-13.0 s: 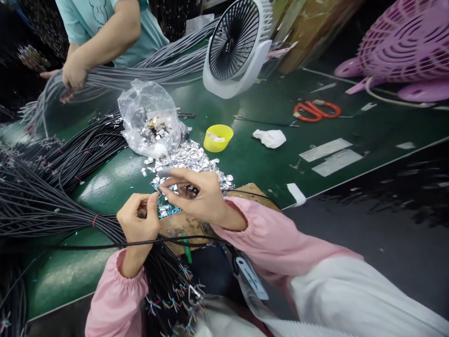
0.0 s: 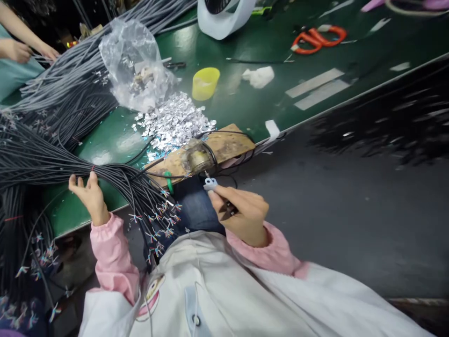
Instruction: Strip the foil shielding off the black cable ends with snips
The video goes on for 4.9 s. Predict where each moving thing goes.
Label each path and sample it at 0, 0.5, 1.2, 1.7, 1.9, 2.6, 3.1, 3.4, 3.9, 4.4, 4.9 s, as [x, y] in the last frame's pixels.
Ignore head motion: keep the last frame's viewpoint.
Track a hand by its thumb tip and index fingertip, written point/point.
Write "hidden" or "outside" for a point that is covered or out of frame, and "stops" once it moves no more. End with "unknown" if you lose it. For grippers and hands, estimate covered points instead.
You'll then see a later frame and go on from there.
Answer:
small dark metal snips: [227, 209] [187, 223] [152, 178] [152, 187] [158, 186] [156, 125] [152, 119] [159, 110] [158, 123] [148, 120] [151, 128]
black cable: hidden [154, 192] [122, 171] [113, 155] [132, 150] [148, 141] [140, 135] [136, 133] [135, 134] stops
right hand: [211, 190]/[206, 192] [177, 215]/[174, 211] [158, 169]/[130, 155] [159, 178]/[159, 181] [162, 175]/[158, 179] [144, 138]/[146, 136] [138, 127]/[141, 130] [139, 117]/[141, 121] [140, 123]/[137, 126] [137, 126]/[134, 116] [138, 128]/[135, 130]

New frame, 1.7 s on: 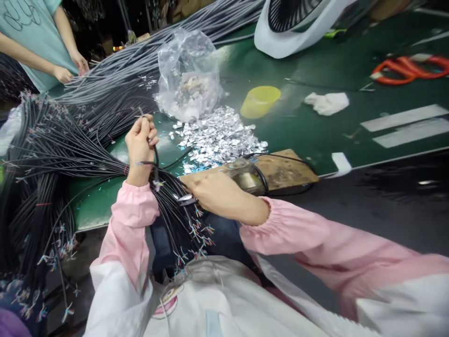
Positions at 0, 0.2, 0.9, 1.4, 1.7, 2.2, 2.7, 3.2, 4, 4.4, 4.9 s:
small dark metal snips: [187, 198] [195, 199] [208, 135] [208, 127] [218, 119] [216, 132] [202, 128] [203, 137] [229, 142] [219, 161] [208, 130]
black cable: [156, 157] [177, 156] [192, 150] [186, 142] [184, 139] [184, 140] [180, 136] [181, 138] [205, 154] [205, 163] [191, 144]
left hand: [155, 119]/[157, 122] [184, 126]/[185, 133] [199, 159]/[196, 158] [192, 145]/[194, 148] [188, 137]/[190, 141] [185, 136]/[189, 148] [187, 134]/[182, 142] [188, 136]/[183, 144] [204, 154]/[201, 160] [210, 163]/[209, 168] [190, 148]/[190, 148]
right hand: [199, 191]/[194, 194] [204, 189]/[195, 191] [189, 145]/[191, 143] [188, 134]/[189, 137] [195, 123]/[191, 127] [195, 130]/[189, 132] [190, 133]/[186, 121] [190, 135]/[183, 135] [227, 142]/[220, 152] [227, 160]/[232, 166] [197, 143]/[198, 147]

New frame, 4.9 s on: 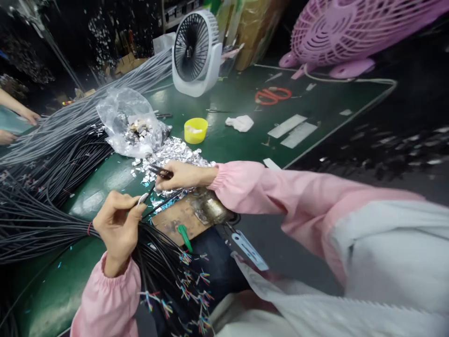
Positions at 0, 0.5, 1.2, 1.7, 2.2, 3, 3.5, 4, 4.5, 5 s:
small dark metal snips: [161, 172] [155, 179] [160, 180] [162, 176] [162, 182] [152, 177] [159, 178] [163, 167] [163, 179] [159, 186]
black cable: [145, 196] [131, 190] [136, 189] [142, 190] [147, 191] [134, 188] [138, 185] [139, 192] [147, 190] [144, 190]
left hand: [146, 200]/[145, 201] [135, 186]/[138, 198] [140, 185]/[143, 197] [147, 188]/[149, 197] [153, 186]/[145, 198] [137, 181]/[140, 191] [146, 181]/[142, 188] [144, 187]/[148, 196] [159, 190]/[154, 197] [155, 185]/[148, 193]
right hand: [156, 186]/[158, 189] [142, 183]/[137, 178] [146, 183]/[139, 179] [147, 180]/[144, 182] [149, 184]/[157, 190] [142, 182]/[138, 176] [144, 181]/[141, 180] [147, 176]/[144, 174] [153, 184]/[153, 190] [152, 183]/[155, 187]

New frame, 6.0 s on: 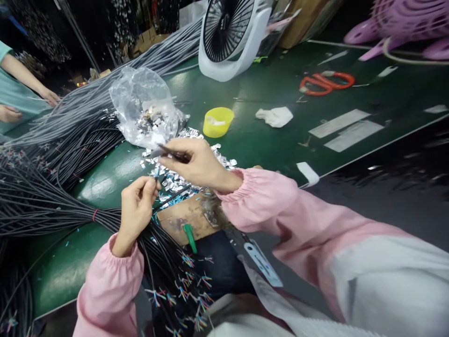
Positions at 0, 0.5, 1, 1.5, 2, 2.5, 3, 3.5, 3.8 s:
small dark metal snips: [174, 154] [177, 173] [175, 163] [178, 166] [164, 161] [178, 160] [174, 175] stops
black cable: [155, 183] [149, 182] [156, 179] [156, 182] [157, 183] [144, 179] [146, 182] stops
left hand: [156, 176]/[157, 190] [153, 177]/[151, 187] [159, 177]/[157, 183] [162, 177]/[160, 194] [160, 183]/[158, 189] [147, 182]/[149, 174] [145, 186]/[148, 178] [148, 186]/[149, 177] [146, 186]/[148, 187]
right hand: [159, 159]/[157, 163] [160, 179]/[144, 165] [158, 167]/[157, 167] [162, 171]/[156, 171] [158, 175]/[160, 177] [152, 180]/[155, 177] [156, 178]/[150, 180] stops

